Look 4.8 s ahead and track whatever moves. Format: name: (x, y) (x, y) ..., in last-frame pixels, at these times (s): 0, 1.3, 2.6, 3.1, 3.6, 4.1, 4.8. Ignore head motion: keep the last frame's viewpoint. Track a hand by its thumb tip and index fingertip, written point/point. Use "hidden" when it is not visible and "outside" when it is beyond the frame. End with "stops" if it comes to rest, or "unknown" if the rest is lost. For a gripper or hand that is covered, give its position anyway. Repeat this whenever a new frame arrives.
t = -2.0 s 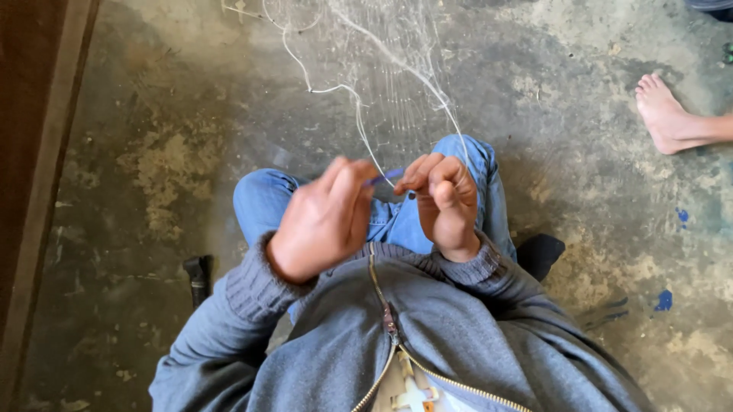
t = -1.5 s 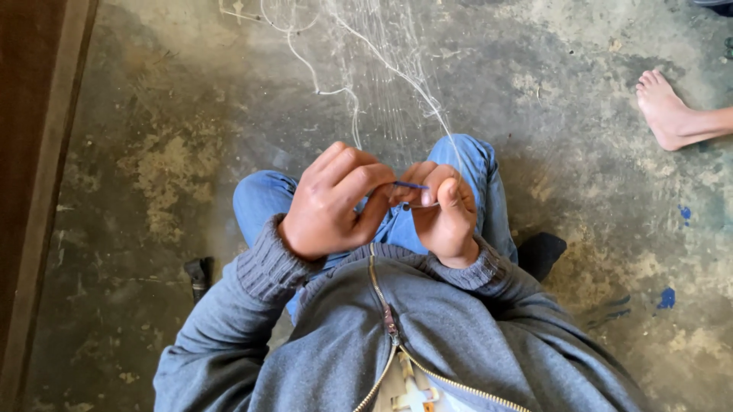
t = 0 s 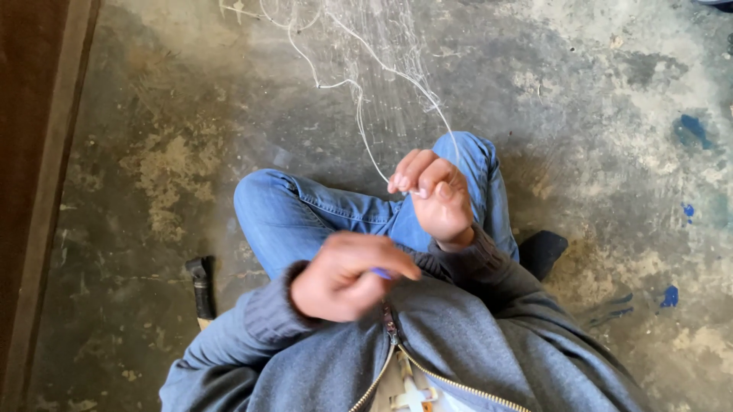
fishing net with white edge cord: (395, 89) (354, 84) (346, 88) (340, 89) (349, 84) (356, 83) (359, 88)
blue netting needle: (378, 274) (323, 184) (322, 190) (315, 173) stops
left hand: (390, 267)/(423, 275) (326, 174)/(337, 184) (330, 190)/(337, 192) (330, 174)/(344, 152) (345, 166)/(351, 160) (347, 172)/(354, 167) (344, 173)/(352, 168)
right hand: (442, 190)/(424, 200) (431, 131)/(420, 125) (391, 139)/(391, 131) (381, 157)/(381, 150) (383, 145)/(384, 140) (403, 142)/(394, 124) (453, 146)/(423, 155)

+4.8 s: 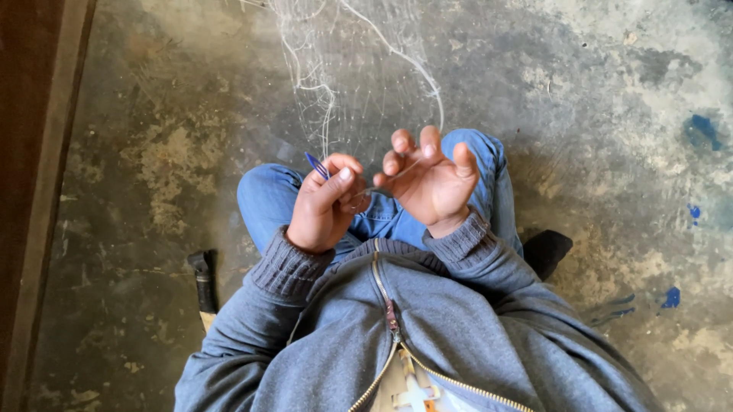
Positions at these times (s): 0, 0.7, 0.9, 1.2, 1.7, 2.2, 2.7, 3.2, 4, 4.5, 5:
fishing net with white edge cord: (369, 86) (386, 86) (391, 82) (399, 82) (387, 84) (392, 85) (389, 89) (393, 92) (390, 89) (399, 75) (392, 72)
blue netting needle: (324, 174) (336, 175) (336, 180) (336, 224) (373, 279) (400, 300) (398, 290) (401, 303) (434, 335) (456, 356) (456, 356)
metal nail clipper: hidden hidden hidden hidden (309, 268) (309, 268) (309, 268) (309, 268) (309, 268) (314, 260) (317, 255)
left hand: (351, 173)/(359, 168) (361, 169)/(367, 166) (332, 163)/(355, 150) (362, 231)/(377, 225) (396, 306)/(420, 293) (383, 295)/(436, 324) (383, 282)/(438, 308) (395, 308)/(439, 332) outside (312, 238)/(308, 221) (316, 268)/(311, 252)
right hand: (465, 149)/(433, 157) (490, 153)/(447, 163) (491, 156)/(450, 165) (475, 137)/(444, 145) (478, 135)/(442, 136) (463, 133)/(438, 154) (482, 140)/(450, 160) (496, 149)/(458, 170) (500, 148)/(464, 172) (502, 132)/(457, 158) (509, 126)/(466, 155)

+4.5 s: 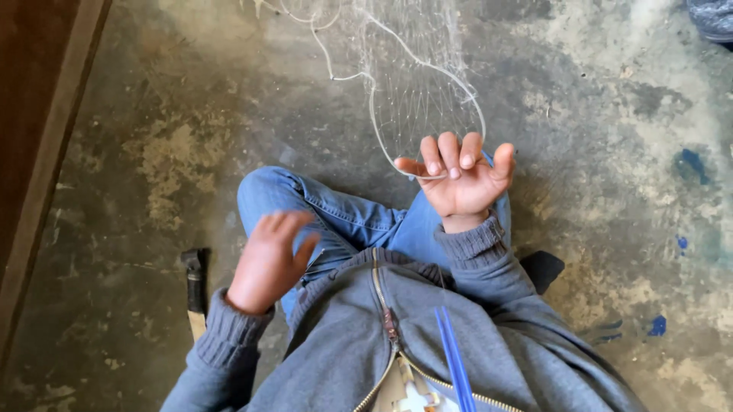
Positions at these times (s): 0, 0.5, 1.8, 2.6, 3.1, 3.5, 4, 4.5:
fishing net with white edge cord: (418, 86) (412, 82) (410, 93) (408, 94) (411, 94) (408, 93) (398, 93) (364, 95)
blue netting needle: (456, 364) (456, 364) (456, 364) (456, 364) (456, 364) (456, 364) (429, 343) (545, 217)
metal nail clipper: (316, 260) (316, 257) (376, 202) (374, 197) (345, 209) (312, 262) (287, 274) hidden
left hand: (316, 239)/(314, 221) (314, 270)/(310, 254) (389, 188)/(391, 175) (389, 186)/(389, 179) (347, 235)/(343, 214) (301, 275)/(301, 263) (425, 410)/(466, 402) (509, 223)/(504, 217)
right hand: (513, 148)/(468, 170) (520, 143)/(478, 167) (509, 156)/(458, 178) (504, 158)/(455, 183) (503, 153)/(462, 168) (484, 153)/(450, 155) (446, 166)/(436, 156) (371, 169)/(390, 157)

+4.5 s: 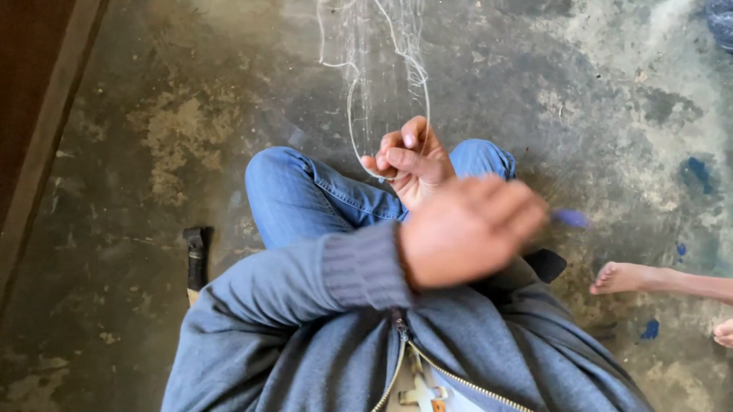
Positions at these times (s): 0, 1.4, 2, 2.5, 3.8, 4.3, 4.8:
fishing net with white edge cord: (387, 80) (372, 64) (376, 63) (382, 66) (368, 67) (399, 64) (389, 74)
blue netting needle: (561, 216) (503, 210) (369, 162) (357, 167) (568, 294) (383, 145) (331, 185)
left hand: (533, 218)/(529, 212) (440, 206)/(451, 214) (396, 147)/(400, 143) (379, 152)/(381, 146) (563, 281)/(593, 283) (411, 138)/(436, 124) (351, 180)/(386, 175)
right hand: (389, 158)/(409, 147) (366, 174)/(390, 156) (378, 180)/(395, 160) (381, 193)/(401, 162) (354, 171)/(378, 154) (392, 158)/(385, 130) (388, 169)/(408, 156)

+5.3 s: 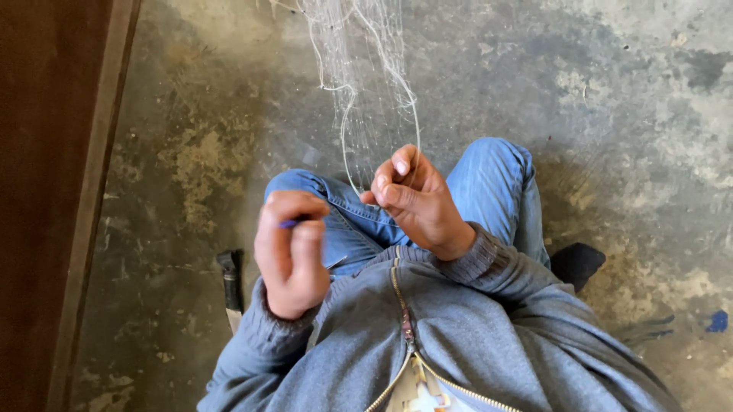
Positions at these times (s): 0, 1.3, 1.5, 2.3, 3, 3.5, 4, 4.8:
fishing net with white edge cord: (376, 89) (374, 88) (373, 90) (367, 93) (363, 98) (367, 95) stops
blue netting needle: (290, 224) (281, 241) (278, 242) (363, 199) (371, 243) (360, 224) (376, 214) (357, 253)
left hand: (307, 217)/(320, 210) (301, 223)/(304, 227) (298, 224)/(301, 228) (355, 205)/(350, 199) (374, 260)/(383, 253) (362, 225)/(363, 219) (367, 214)/(372, 205) (364, 244)/(376, 225)
right hand: (382, 189)/(401, 170) (387, 199)/(404, 169) (386, 199)/(403, 169) (372, 211)/(399, 182) (381, 205)/(406, 178) (381, 211)/(411, 186) (398, 209)/(429, 180) (405, 201)/(431, 177)

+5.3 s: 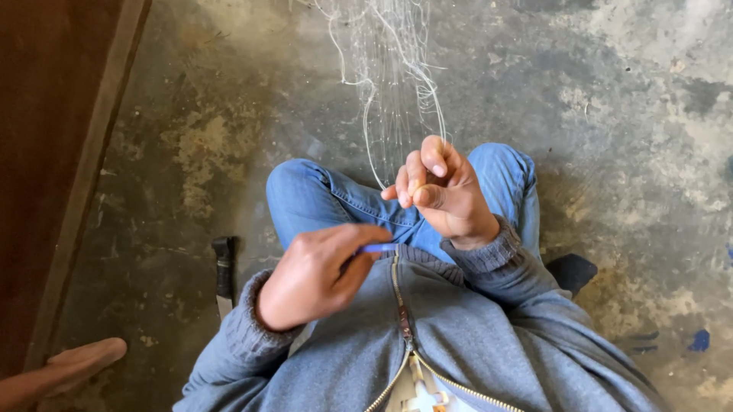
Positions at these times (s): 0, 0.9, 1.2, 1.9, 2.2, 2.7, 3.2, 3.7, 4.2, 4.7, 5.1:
fishing net with white edge cord: (399, 86) (409, 85) (417, 88) (423, 89) (425, 90) (429, 87) (428, 87) (430, 85) (445, 89) stops
blue netting needle: (371, 248) (414, 286) (362, 204) (396, 197) (421, 203) (404, 192) (444, 199) (400, 307) (409, 215) (409, 261) (391, 291)
left hand: (376, 250)/(390, 234) (417, 297)/(430, 269) (353, 214)/(365, 199) (368, 198)/(391, 191) (396, 199)/(418, 191) (390, 195)/(400, 186) (426, 195)/(437, 188) (414, 295)/(408, 295) (408, 222)/(409, 218) (416, 267)/(420, 259) (386, 290)/(393, 283)
right hand: (415, 196)/(440, 174) (408, 223)/(441, 191) (430, 215)/(447, 191) (439, 193)/(455, 188) (452, 182)/(463, 179) (455, 183)/(462, 176) (475, 185)/(461, 171) (494, 182)/(459, 165) (510, 177)/(485, 170) (462, 171)/(470, 168) (435, 177)/(460, 170)

